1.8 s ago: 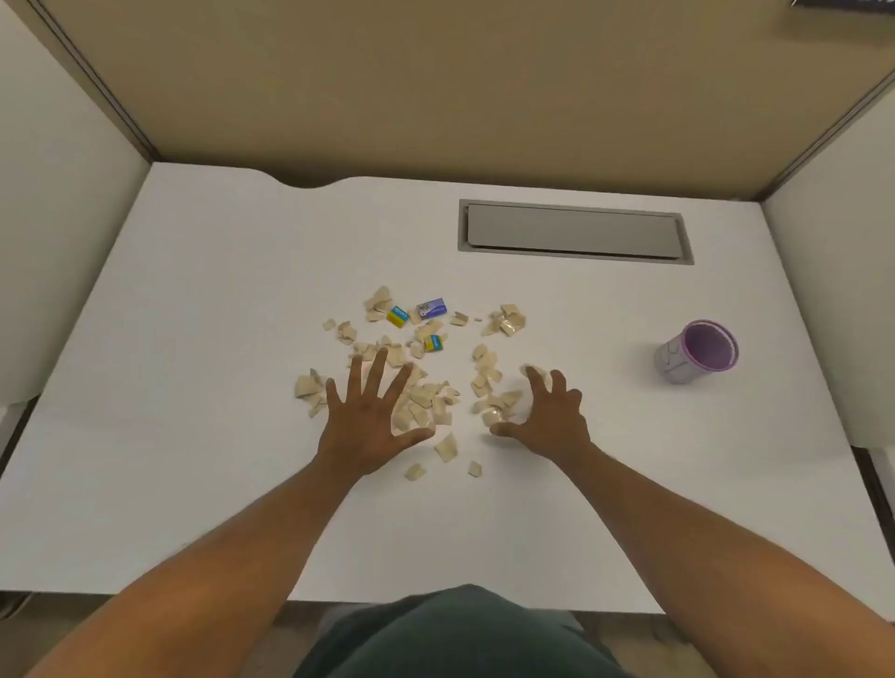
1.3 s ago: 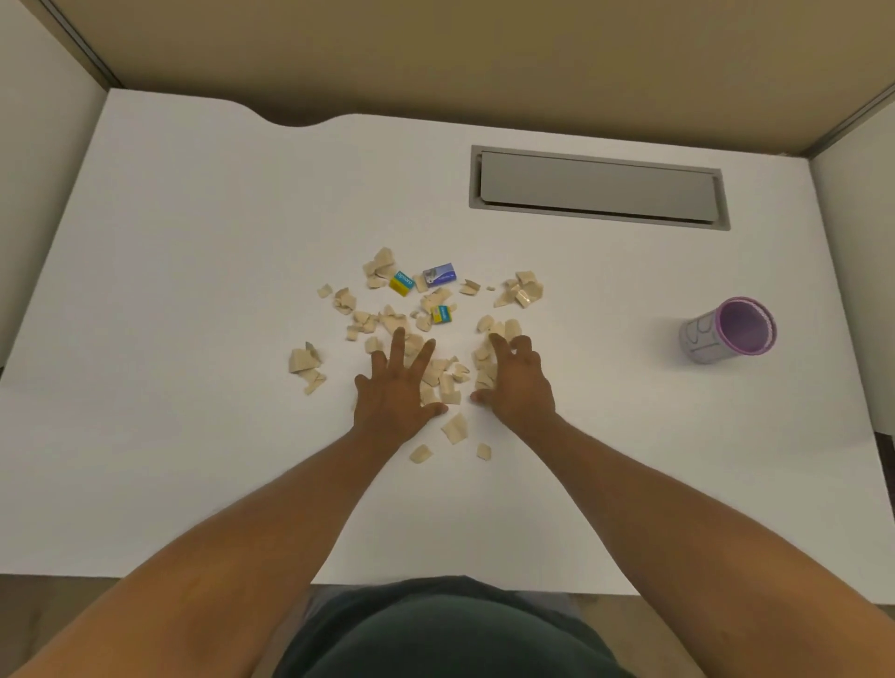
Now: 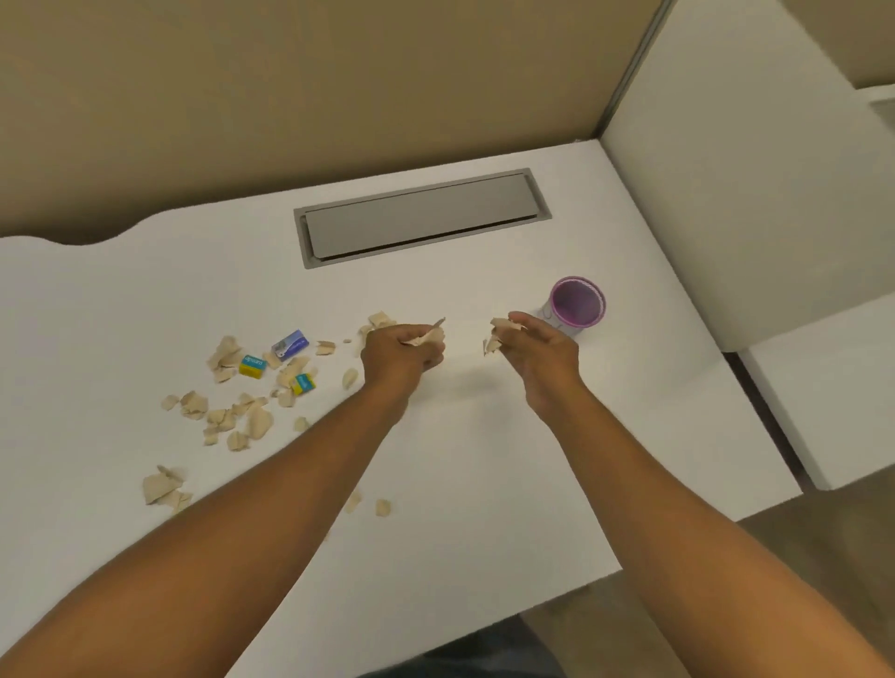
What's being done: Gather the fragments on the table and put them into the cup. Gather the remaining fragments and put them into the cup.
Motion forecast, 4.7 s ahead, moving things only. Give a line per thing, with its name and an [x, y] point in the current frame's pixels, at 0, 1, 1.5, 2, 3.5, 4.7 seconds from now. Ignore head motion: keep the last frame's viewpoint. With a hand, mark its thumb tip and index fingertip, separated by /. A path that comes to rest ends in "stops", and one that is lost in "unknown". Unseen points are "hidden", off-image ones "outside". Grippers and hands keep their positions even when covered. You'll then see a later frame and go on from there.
bunch of beige fragments: [431, 337] [584, 312] [573, 316] [573, 316] [573, 316] hidden
bunch of beige fragments: [498, 335] [551, 322] [573, 316] [573, 316] [573, 316] hidden
bunch of beige fragments: [164, 488] [164, 488] [164, 488] [164, 488] [337, 424] [581, 308]
bunch of beige fragments: hidden hidden hidden [322, 449] [375, 400] hidden
single beige fragment: hidden [589, 330] [585, 348] [581, 366] stops
left hand: [441, 348]/[433, 338] [595, 258]/[580, 273] [435, 338]/[442, 333] [295, 476]/[244, 445] [336, 427]/[333, 418] [586, 315]/[576, 305]
right hand: [499, 334]/[508, 319] [613, 289]/[611, 283] [544, 371]/[543, 373] [343, 470]/[357, 406] [373, 401]/[371, 390] [619, 293]/[610, 283]

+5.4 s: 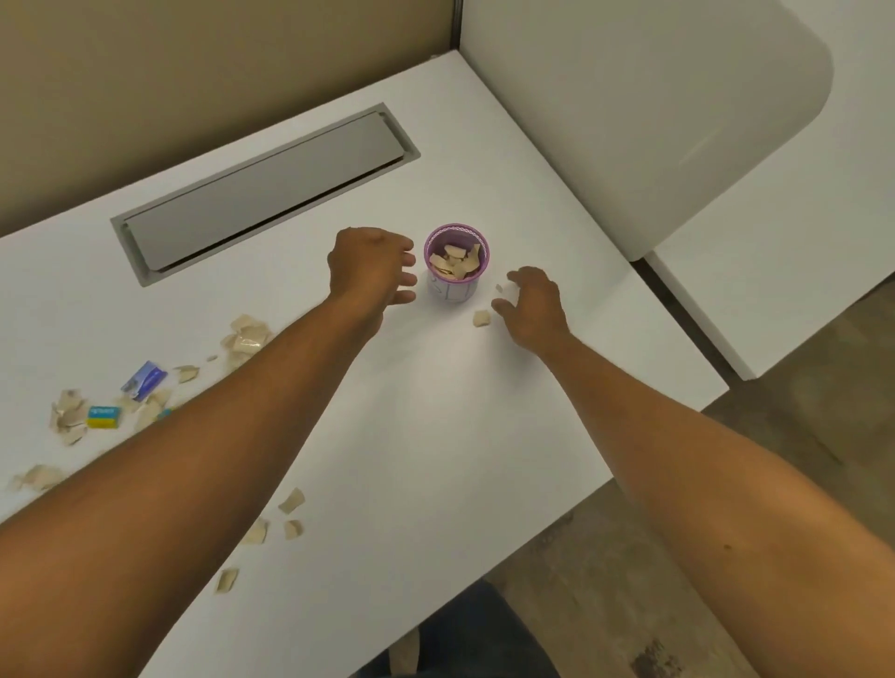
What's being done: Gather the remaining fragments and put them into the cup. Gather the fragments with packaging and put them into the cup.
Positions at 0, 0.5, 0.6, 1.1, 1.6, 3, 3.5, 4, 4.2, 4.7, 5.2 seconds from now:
teal and yellow wrapper: [165, 414] [165, 414] [165, 414] [165, 414] [165, 414] [203, 444] [266, 355] [462, 238] [454, 237] [439, 251] [439, 251]
single beige fragment: [481, 319] [468, 293] [465, 287] [449, 255] hidden hidden hidden hidden hidden hidden hidden
bunch of beige fragments: hidden [71, 481] [71, 481] [71, 481] [71, 481] [159, 458] [195, 409] [423, 277] [451, 262] stops
bunch of beige fragments: [246, 337] [246, 337] [246, 337] [246, 337] [246, 337] [209, 449] [281, 382] [459, 269] [471, 262] [458, 258] [458, 258]
left hand: [398, 245]/[405, 248] [349, 376]/[366, 376] [348, 377]/[364, 377] [342, 374]/[358, 368] [242, 420]/[240, 401] [127, 492]/[145, 468] [176, 409]/[171, 394] [411, 279]/[408, 269] [437, 235]/[441, 246] [380, 193]/[414, 223] [262, 381]/[259, 365]
right hand: [499, 303]/[509, 286] [487, 338]/[475, 342] [477, 338]/[467, 339] [450, 260]/[447, 248] [299, 471]/[293, 414] [198, 447]/[180, 439] [238, 385]/[254, 360] [443, 269]/[453, 247] [457, 250]/[464, 235] [490, 224]/[479, 218] [466, 356]/[467, 347]

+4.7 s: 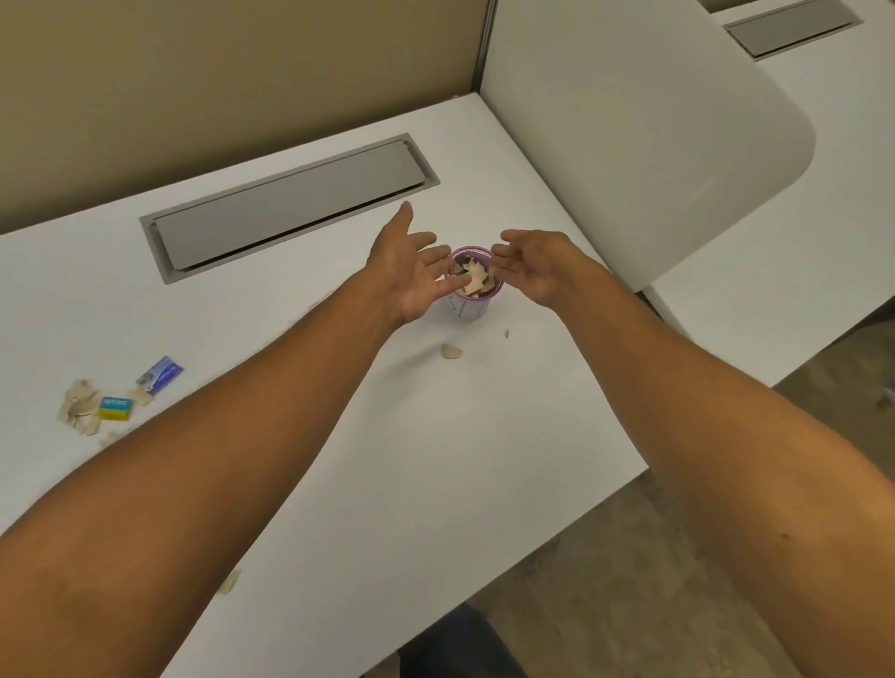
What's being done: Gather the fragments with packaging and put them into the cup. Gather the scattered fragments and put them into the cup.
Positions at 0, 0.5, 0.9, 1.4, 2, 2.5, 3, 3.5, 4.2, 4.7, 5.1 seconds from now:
bunch of beige fragments: [155, 437] [155, 437] [155, 445] [155, 454] [203, 482] [401, 320] [468, 274] stops
bunch of beige fragments: [262, 468] [262, 468] [262, 468] [257, 462] [283, 481] [455, 305] [472, 273] stops
left hand: [417, 212]/[441, 242] [280, 382]/[278, 366] [234, 430]/[223, 403] [160, 438]/[162, 425] [174, 474]/[191, 463] [400, 322]/[398, 318] [460, 231]/[458, 259] [426, 240]/[435, 261] [245, 496]/[208, 461] [159, 471]/[146, 434] [107, 447]/[96, 406]
right hand: [511, 248]/[500, 242] [477, 370]/[478, 362] [420, 391]/[404, 385] [257, 457]/[237, 448] [274, 467]/[262, 476] [444, 299]/[447, 288] [510, 262]/[493, 240] [483, 289]/[467, 278] [439, 373]/[468, 342] [206, 490]/[203, 441] [130, 443]/[127, 385]

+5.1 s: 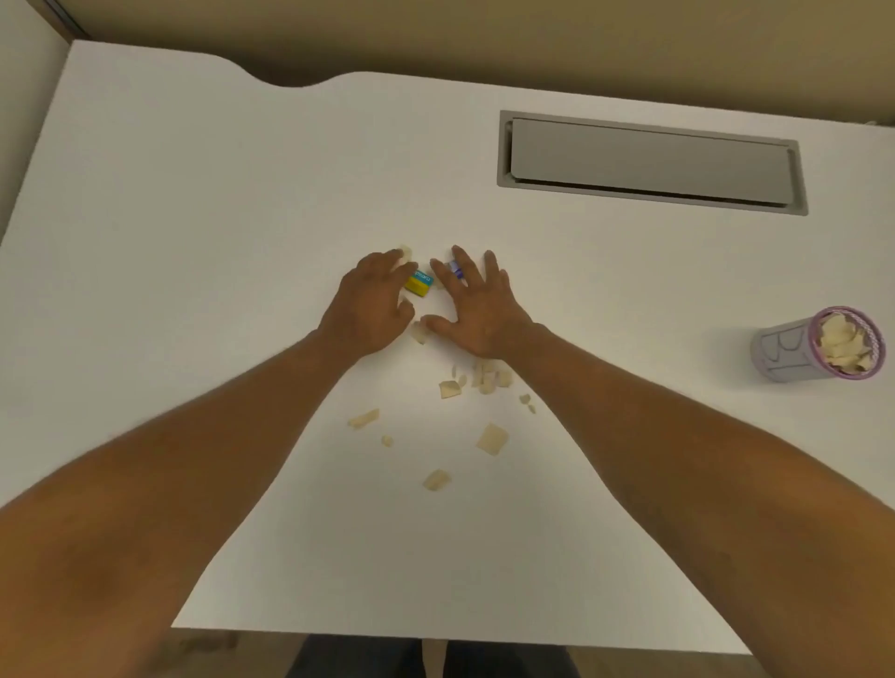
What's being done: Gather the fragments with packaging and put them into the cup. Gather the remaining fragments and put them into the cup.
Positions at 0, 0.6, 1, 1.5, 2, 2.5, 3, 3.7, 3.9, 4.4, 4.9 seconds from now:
teal and yellow wrapper: [420, 284] [422, 376] [415, 405] [452, 396] [648, 362] [875, 327] [856, 337] [832, 350] stops
blue-purple wrapper: [456, 270] [481, 344] [498, 396] [516, 377] [754, 364] hidden hidden [852, 337] stops
left hand: [405, 309]/[408, 267] [414, 386]/[423, 368] [430, 469]/[446, 394] [462, 400]/[470, 389] [675, 363]/[684, 362] [886, 342]/[888, 335] [872, 338]/[871, 329] [568, 366]/[575, 349] [481, 422]/[454, 355] [442, 399]/[437, 370] [465, 435]/[460, 381]
right hand: [426, 317]/[439, 263] [487, 371]/[482, 363] [501, 441]/[476, 392] [524, 411]/[505, 387] [778, 377]/[778, 349] [889, 353]/[893, 351] [876, 357]/[882, 353] [666, 432]/[679, 401] [546, 468]/[583, 381] [554, 372]/[559, 350] [473, 417]/[477, 380]

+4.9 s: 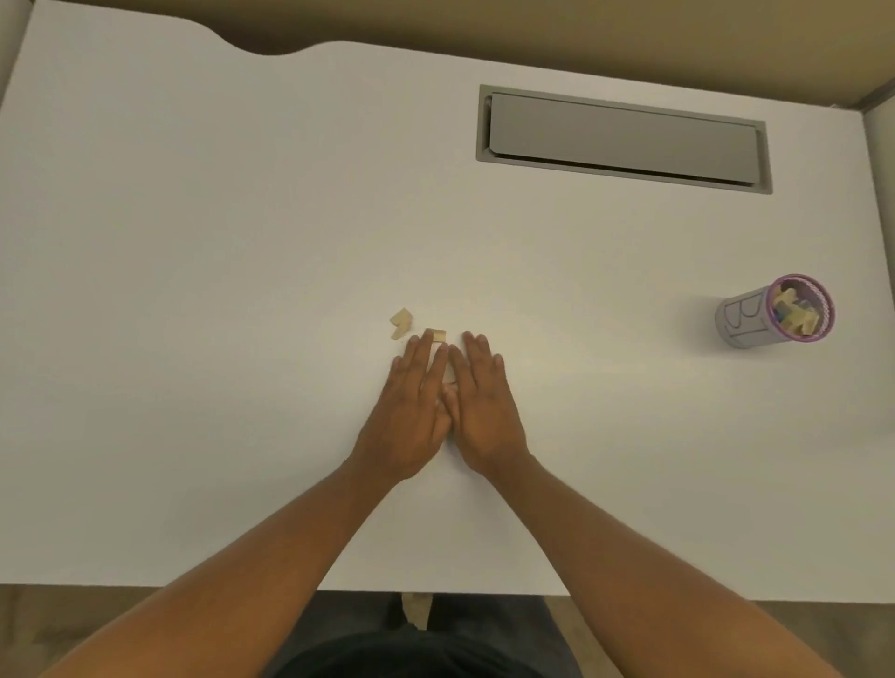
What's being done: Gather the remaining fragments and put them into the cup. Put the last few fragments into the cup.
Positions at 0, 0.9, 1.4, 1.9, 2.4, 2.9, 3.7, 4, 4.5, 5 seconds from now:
bunch of beige fragments: [439, 387] [451, 391] [537, 322] [787, 317] [800, 309] stops
bunch of beige fragments: [473, 380] [462, 379] [554, 334] [801, 319] [789, 302] [824, 283] [815, 298] stops
bunch of beige fragments: [403, 323] [403, 323] [403, 323] [403, 323] [403, 323] [403, 323] [403, 323] [411, 325] [410, 335] [408, 365]
few beige fragments: hidden [463, 426] [463, 426] [463, 426] [463, 426] [463, 426] [453, 409] [449, 402] hidden hidden
left hand: [444, 401]/[438, 350] [432, 388]/[441, 389] [538, 339]/[543, 332] [791, 329]/[796, 317] [840, 285]/[827, 276] [800, 249]/[812, 254] [413, 362]/[426, 323] [412, 360]/[431, 342] [410, 357]/[418, 316] [382, 377]/[400, 361]
right hand: [451, 384]/[456, 349] [493, 393]/[480, 397] [584, 350]/[578, 342] [852, 333]/[861, 325] [832, 305]/[836, 298] [875, 284]/[853, 304] [458, 420]/[431, 380] [470, 431]/[465, 421] [472, 428]/[432, 398] [470, 422]/[453, 418]

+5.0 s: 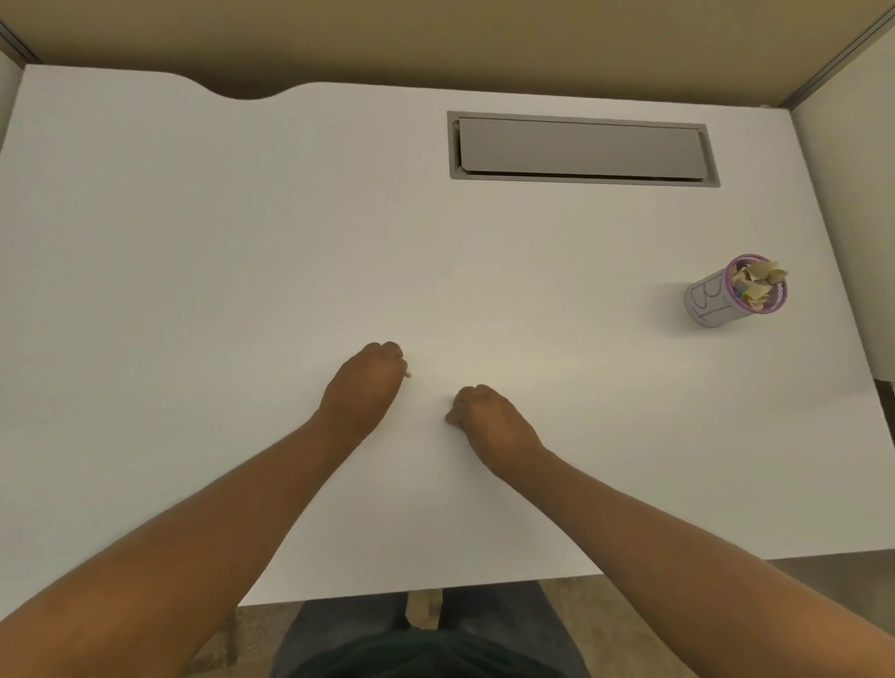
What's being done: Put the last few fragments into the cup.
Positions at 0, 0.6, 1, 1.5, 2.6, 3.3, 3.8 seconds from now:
bunch of beige fragments: [406, 372] [380, 429] [391, 425] [334, 420] [715, 311] [794, 270] [785, 274]
few beige fragments: hidden [447, 429] [448, 435] hidden [792, 298] [796, 272] [786, 273]
left hand: [382, 385]/[398, 368] [371, 437]/[380, 436] [376, 431]/[384, 432] [332, 423]/[332, 412] [702, 307]/[711, 302] [781, 274]/[781, 267] [760, 258]/[781, 255]
right hand: [470, 419]/[453, 417] [460, 423]/[442, 425] [459, 430]/[442, 430] [395, 402]/[386, 407] [791, 298]/[790, 289] [807, 288]/[789, 291] [816, 293]/[805, 274]

